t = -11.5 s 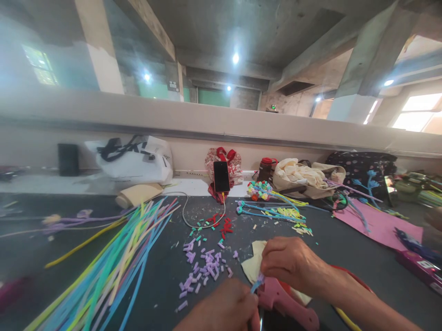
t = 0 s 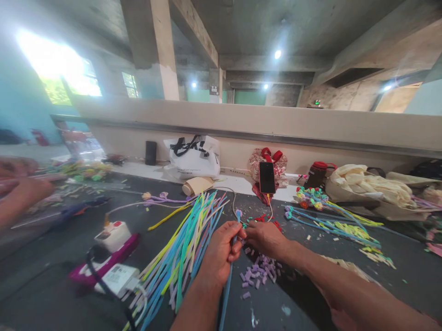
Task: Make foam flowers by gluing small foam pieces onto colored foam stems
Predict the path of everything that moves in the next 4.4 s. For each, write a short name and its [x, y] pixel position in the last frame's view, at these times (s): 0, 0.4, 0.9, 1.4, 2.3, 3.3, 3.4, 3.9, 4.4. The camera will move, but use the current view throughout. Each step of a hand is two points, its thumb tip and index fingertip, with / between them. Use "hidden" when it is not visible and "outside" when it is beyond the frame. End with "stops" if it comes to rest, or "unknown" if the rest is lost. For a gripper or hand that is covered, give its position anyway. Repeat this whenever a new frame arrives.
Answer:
blue stem with purple flower head: [238, 220] [240, 221] [242, 221] [251, 226] [268, 237] [269, 236] [269, 236] [275, 238] [292, 252]
pink hot glue gun: [343, 315] [343, 315] [343, 315] [343, 315] [343, 315] [343, 315] [343, 315] [343, 315] [355, 310]
small teal foam piece: hidden [255, 240] hidden hidden [279, 249] hidden hidden hidden hidden
left hand: [242, 226]/[240, 231] [243, 226]/[241, 232] [244, 227]/[243, 234] [253, 233]/[253, 239] [270, 242]/[268, 252] [270, 242]/[269, 249] [271, 241]/[270, 252] [278, 248]/[275, 259] [300, 260]/[294, 269]
right hand: [250, 239]/[248, 242] [264, 239]/[258, 238] [252, 250]/[251, 254] [280, 251]/[270, 250] [282, 255]/[280, 256] [273, 243]/[275, 252] [271, 244]/[273, 253] [280, 247]/[279, 255] outside/[360, 312]

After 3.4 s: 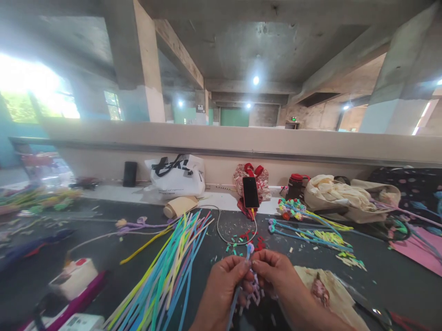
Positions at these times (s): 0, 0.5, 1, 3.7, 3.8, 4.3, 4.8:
blue stem with purple flower head: [249, 254] [254, 256] [271, 268] [288, 258] [288, 258] [283, 256] [301, 265]
pink hot glue gun: [320, 297] [320, 297] [333, 320] hidden hidden hidden hidden
left hand: [250, 260]/[250, 271] [257, 266]/[254, 278] [277, 276]/[273, 286] [287, 268]/[287, 275] [287, 268]/[287, 275] [284, 265]/[284, 272] [306, 273]/[299, 285]
right hand: [250, 262]/[254, 272] [258, 264]/[258, 274] outside/[338, 322] unknown

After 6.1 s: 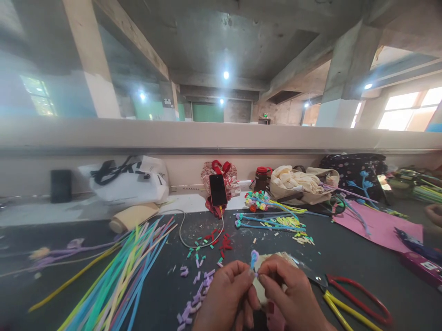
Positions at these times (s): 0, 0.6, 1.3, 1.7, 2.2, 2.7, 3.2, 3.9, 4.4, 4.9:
blue stem with purple flower head: [253, 261] [259, 276] [260, 278] [260, 278] [261, 276] [261, 275] [261, 273] [255, 265] stops
left hand: [256, 269]/[253, 280] [253, 284]/[256, 299] [256, 285]/[257, 300] [255, 284]/[258, 298] [256, 282]/[260, 296] [258, 279]/[259, 295] [258, 278]/[259, 291] [254, 270]/[251, 285] [252, 271]/[247, 291] [251, 269]/[250, 287]
right hand: [262, 278]/[261, 288] [277, 271]/[277, 280] [270, 270]/[271, 282] [270, 269]/[271, 282] [269, 267]/[268, 279] [270, 266]/[269, 279] [269, 265]/[269, 276] [280, 253]/[267, 241] [270, 281]/[250, 258] [267, 276]/[252, 260]

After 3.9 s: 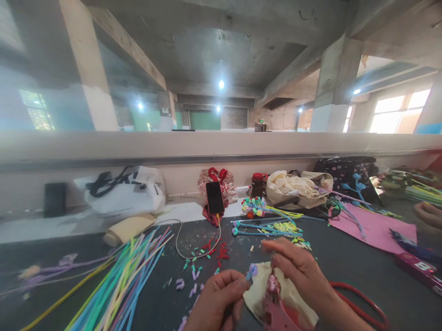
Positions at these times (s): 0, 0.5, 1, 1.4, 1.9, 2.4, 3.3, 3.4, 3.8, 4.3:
right hand: [275, 260]/[261, 249] [266, 290]/[245, 267] [262, 285]/[247, 269] [265, 282]/[249, 245] [253, 294]/[241, 266] [251, 294]/[238, 267] [256, 292]/[242, 258] [258, 289]/[245, 256] [258, 265]/[253, 272] [255, 267]/[251, 277]

